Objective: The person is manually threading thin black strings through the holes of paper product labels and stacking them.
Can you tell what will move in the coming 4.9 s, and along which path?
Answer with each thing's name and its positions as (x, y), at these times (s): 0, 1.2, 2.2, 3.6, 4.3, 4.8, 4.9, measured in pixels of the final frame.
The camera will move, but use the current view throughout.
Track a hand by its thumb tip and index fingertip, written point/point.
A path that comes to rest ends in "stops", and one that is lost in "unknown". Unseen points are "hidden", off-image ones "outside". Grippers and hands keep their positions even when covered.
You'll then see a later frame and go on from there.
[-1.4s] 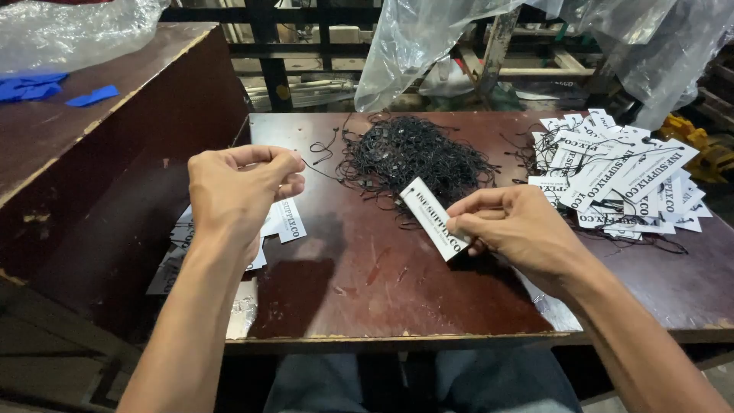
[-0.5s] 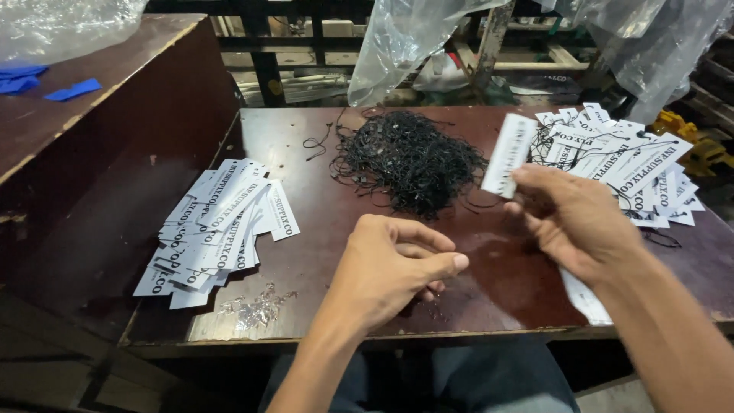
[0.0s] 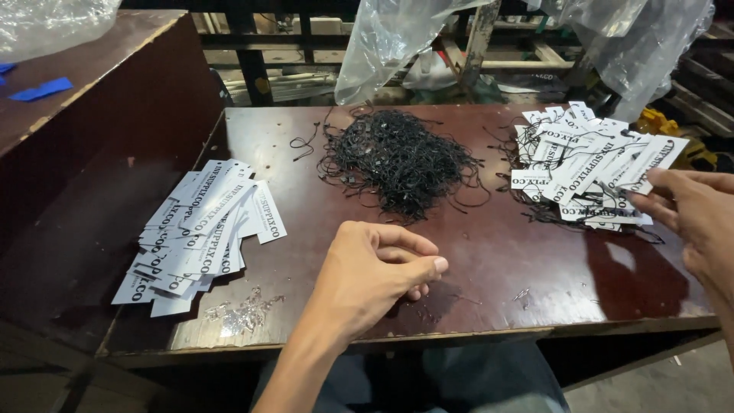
white paper label: (625, 195) (642, 197) stops
thin black string: hidden hidden (395, 202) (366, 246) (364, 212) (385, 202) (384, 206)
left hand: (447, 262)/(437, 265) (376, 217)/(385, 217) (382, 198)/(382, 191) (380, 190)/(382, 192) (343, 152)/(344, 157) (373, 194)/(384, 206) (372, 200)/(384, 210)
right hand: (651, 171)/(659, 178) (448, 187)/(457, 178) (408, 185)/(400, 178) (356, 259)/(377, 259) (381, 248)/(378, 246) (382, 198)/(378, 205) (384, 199)/(387, 201)

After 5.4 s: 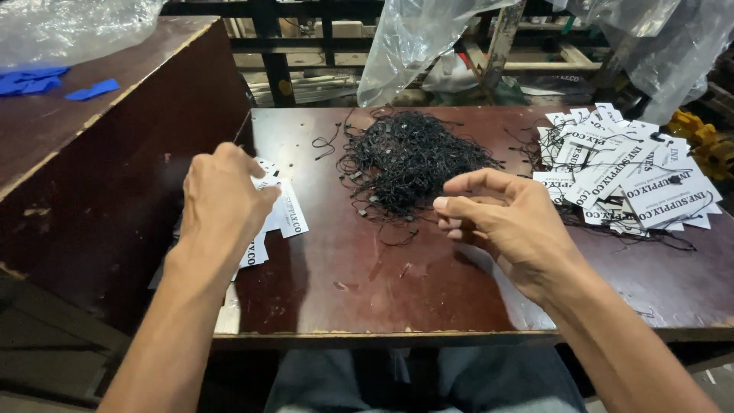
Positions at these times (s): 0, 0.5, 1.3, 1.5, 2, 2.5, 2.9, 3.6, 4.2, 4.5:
white paper label: hidden hidden (389, 203) (395, 208) (411, 204) (412, 235) (424, 238) (428, 250) (426, 243) (404, 223)
thin black string: (399, 233) (399, 233) (407, 220) (411, 220) (421, 211) (423, 206) (418, 207) (409, 209) (406, 204) (376, 187)
left hand: (273, 189)/(256, 172) (255, 184)/(261, 202) (382, 212)/(390, 204) (385, 213)/(401, 197) (403, 217)/(423, 194) (421, 221)/(416, 189) (428, 224)/(408, 186) (407, 213)/(411, 191) (398, 198)/(408, 194) (357, 188)/(376, 199)
right hand: (436, 204)/(446, 192) (431, 201)/(429, 196) (409, 207)/(407, 205) (411, 200)/(410, 204) (416, 204)/(420, 200) (418, 195)/(411, 196) (422, 205)/(413, 199) (416, 215)/(406, 207) (415, 211)/(402, 204) (406, 226)/(401, 225)

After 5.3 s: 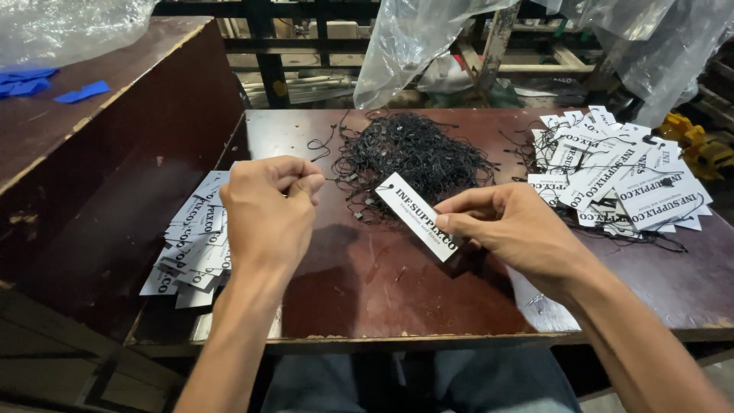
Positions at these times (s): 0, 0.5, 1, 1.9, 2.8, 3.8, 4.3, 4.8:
white paper label: (420, 217) (425, 214) (436, 226) (481, 221) (673, 153) (651, 235) stops
thin black string: (353, 184) (348, 185) (350, 193) (359, 240) hidden (666, 233) stops
left hand: (316, 174)/(323, 191) (298, 178)/(306, 190) (301, 175)/(309, 187) (316, 251)/(323, 248) (460, 270)/(463, 271) (365, 222)/(352, 204) (363, 223)/(358, 216) (381, 217)/(389, 217)
right hand: (435, 222)/(428, 222) (447, 219)/(439, 209) (459, 232)/(457, 207) (505, 227)/(492, 221) (673, 158)/(682, 162) (460, 196)/(460, 194) (414, 208)/(411, 205) (422, 196)/(415, 199)

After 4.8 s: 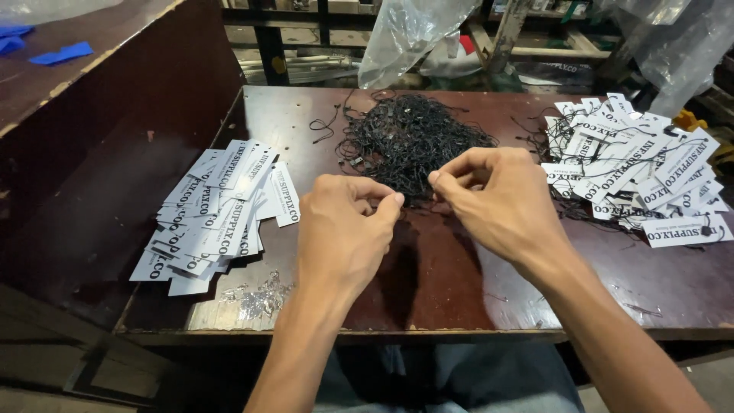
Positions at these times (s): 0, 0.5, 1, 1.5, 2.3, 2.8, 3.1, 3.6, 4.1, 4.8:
thin black string: hidden (414, 202) (376, 187) (328, 185) (293, 236) (313, 205) (395, 199) (414, 200) (411, 238) (411, 236)
left hand: (394, 202)/(401, 203) (418, 189)/(413, 240) (371, 179)/(376, 200) (301, 185)/(324, 208) (287, 166)/(293, 189) (314, 167)/(314, 168) (389, 185)/(400, 183) (373, 208)/(385, 210) (285, 168)/(258, 150) (241, 154)/(245, 164)
right hand: (438, 181)/(430, 185) (411, 213)/(412, 228) (400, 219)/(399, 192) (415, 205)/(426, 173) (428, 186)/(425, 179) (408, 208)/(394, 212) (394, 191)/(388, 212) (464, 145)/(448, 150) (482, 159)/(456, 148) (461, 173)/(456, 168)

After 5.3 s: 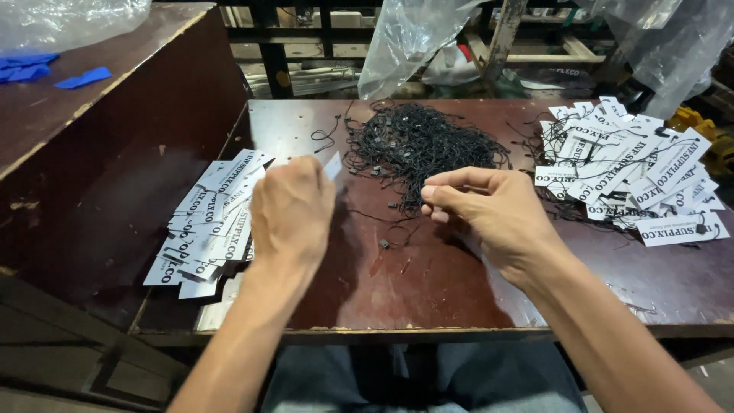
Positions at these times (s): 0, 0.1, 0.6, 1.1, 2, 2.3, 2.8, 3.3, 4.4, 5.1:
white paper label: (331, 169) (348, 173) (394, 189) (403, 197) (413, 225) (412, 226) (427, 219) (446, 182) (576, 147) (668, 190)
thin black string: (401, 235) (401, 234) (406, 214) (413, 201) (394, 192) (387, 195) (384, 180) (413, 189) (512, 182) hidden
left hand: (319, 175)/(327, 197) (343, 192)/(348, 201) (388, 210)/(389, 202) (409, 216)/(410, 208) (392, 187)/(402, 173) (372, 179)/(380, 166) (340, 167)/(348, 157) (380, 220)/(385, 218) (426, 272)/(431, 278) (406, 258)/(415, 265)
right hand: (422, 189)/(424, 188) (421, 194)/(422, 183) (406, 193)/(411, 173) (412, 181)/(415, 168) (402, 207)/(406, 182) (408, 209)/(409, 192) (428, 204)/(429, 187) (457, 162)/(463, 157) (588, 130)/(606, 127) (681, 145)/(696, 152)

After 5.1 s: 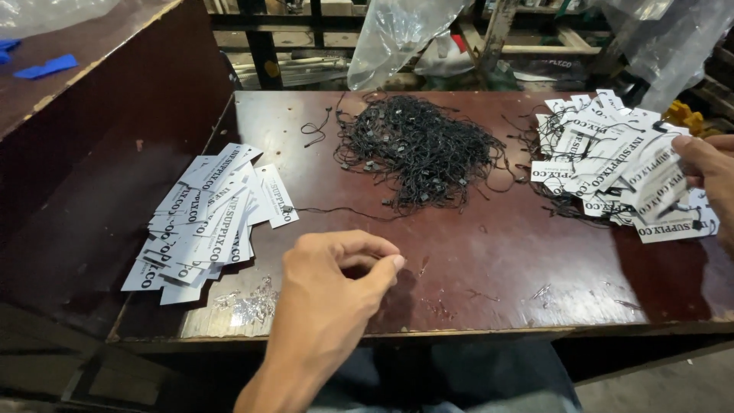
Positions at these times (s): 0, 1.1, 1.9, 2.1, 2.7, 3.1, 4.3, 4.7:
white paper label: (663, 184) (669, 209) stops
thin black string: (341, 210) (392, 209) (366, 231) (420, 222) (383, 243) (384, 243) (390, 215) (397, 217)
left hand: (401, 258)/(410, 265) (368, 208)/(364, 217) (415, 237)/(411, 252) (417, 233)/(411, 233) (233, 168)/(218, 148) (237, 163)/(226, 152) (376, 216)/(390, 207) (381, 228)/(405, 238)
right hand: (677, 138)/(692, 146) (442, 199)/(436, 202) (447, 174)/(435, 176) (449, 172)/(437, 172) (446, 183)/(436, 175) (435, 190)/(431, 185) (394, 197)/(387, 211) (398, 199)/(393, 215)

